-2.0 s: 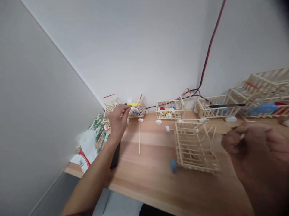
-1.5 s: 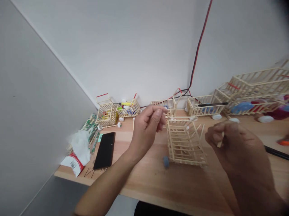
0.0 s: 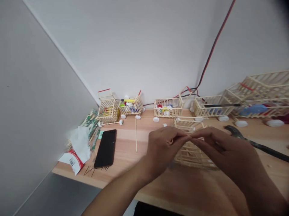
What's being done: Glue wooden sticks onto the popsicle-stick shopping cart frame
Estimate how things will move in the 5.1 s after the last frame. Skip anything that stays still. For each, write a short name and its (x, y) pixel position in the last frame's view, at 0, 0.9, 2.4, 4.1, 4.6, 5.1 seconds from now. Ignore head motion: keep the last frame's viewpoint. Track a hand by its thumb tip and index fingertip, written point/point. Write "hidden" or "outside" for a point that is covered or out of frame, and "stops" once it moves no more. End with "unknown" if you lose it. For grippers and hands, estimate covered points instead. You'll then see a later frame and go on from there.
short wooden stick: (190, 137) (186, 119) (189, 139) hidden hidden hidden
left hand: (194, 137)/(191, 139) (180, 129)/(183, 129) (189, 139)/(186, 142) (245, 201)/(218, 195) outside/(225, 213) outside/(242, 201)
right hand: (192, 140)/(191, 138) (196, 125)/(201, 136) (188, 139)/(201, 153) unknown

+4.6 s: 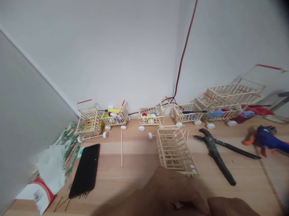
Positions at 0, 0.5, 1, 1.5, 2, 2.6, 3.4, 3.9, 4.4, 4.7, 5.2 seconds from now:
wooden stick cart frame with blue and white wheels: (174, 151) (174, 151) (174, 151) (174, 151) (174, 151) (174, 151) (172, 150) (168, 147) (157, 146) stops
short wooden stick: hidden hidden hidden (186, 176) (167, 153) (150, 137) (150, 137) hidden hidden hidden (136, 130)
left hand: outside outside/(214, 208) (215, 195)/(213, 198) (193, 187)/(187, 175) (169, 149)/(166, 153) (152, 135)/(149, 134) (154, 138)/(156, 134) (152, 138)/(153, 134) (149, 135)/(148, 134) (148, 136)/(147, 134) (140, 131)/(135, 128)

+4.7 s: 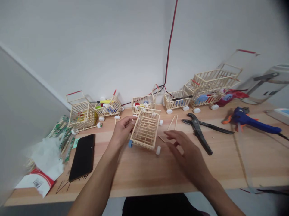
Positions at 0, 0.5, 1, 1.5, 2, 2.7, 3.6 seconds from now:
short wooden stick: hidden (128, 116) (150, 130) (183, 148) (186, 151) (185, 148) (179, 159)
short wooden stick: (176, 137) (175, 137) (180, 140) (187, 148) (191, 151) (189, 149) (176, 140)
left hand: (139, 121)/(138, 120) (131, 117)/(127, 115) (154, 129)/(153, 129) (186, 140)/(185, 143) (192, 143)/(192, 141) (186, 140)/(188, 141) (180, 163)/(180, 161)
right hand: (171, 141)/(166, 133) (178, 137)/(179, 139) (178, 138)/(180, 144) (184, 147)/(185, 152) (186, 147)/(186, 154) (186, 147)/(186, 154) (178, 140)/(180, 144)

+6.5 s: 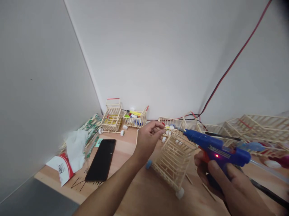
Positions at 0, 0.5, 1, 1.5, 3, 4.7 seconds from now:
blue hot glue gun: (217, 149) (210, 150) (209, 151) (208, 151) (210, 151) (211, 151)
left hand: (166, 130)/(165, 130) (166, 132)/(168, 132) (167, 132)/(169, 133) stops
right hand: (204, 160)/(200, 168) (199, 158)/(192, 164) (197, 159)/(196, 171) (197, 160)/(198, 173) (200, 162)/(197, 170) (200, 162)/(198, 170)

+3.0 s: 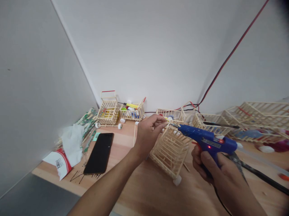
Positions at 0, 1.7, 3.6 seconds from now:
right hand: (197, 151)/(194, 159) (198, 151)/(195, 159) (203, 153)/(199, 142)

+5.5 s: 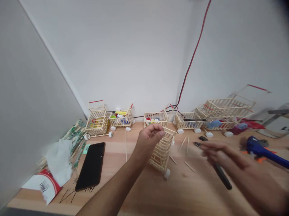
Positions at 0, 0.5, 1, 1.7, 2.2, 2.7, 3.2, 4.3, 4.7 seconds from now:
short wooden stick: (163, 130) (172, 136) (177, 119) (163, 113) (159, 120) (159, 123) stops
left hand: (167, 132)/(163, 132) (174, 140)/(171, 141) (151, 127)/(150, 119) (156, 128)/(156, 126) (157, 128)/(157, 127) stops
right hand: (209, 150)/(201, 144) (173, 140)/(168, 141) (179, 118)/(182, 122) (162, 113)/(165, 115) (159, 119)/(163, 120) (159, 121)/(163, 122) (158, 122)/(162, 123) (157, 123)/(160, 123) (156, 124)/(159, 122)

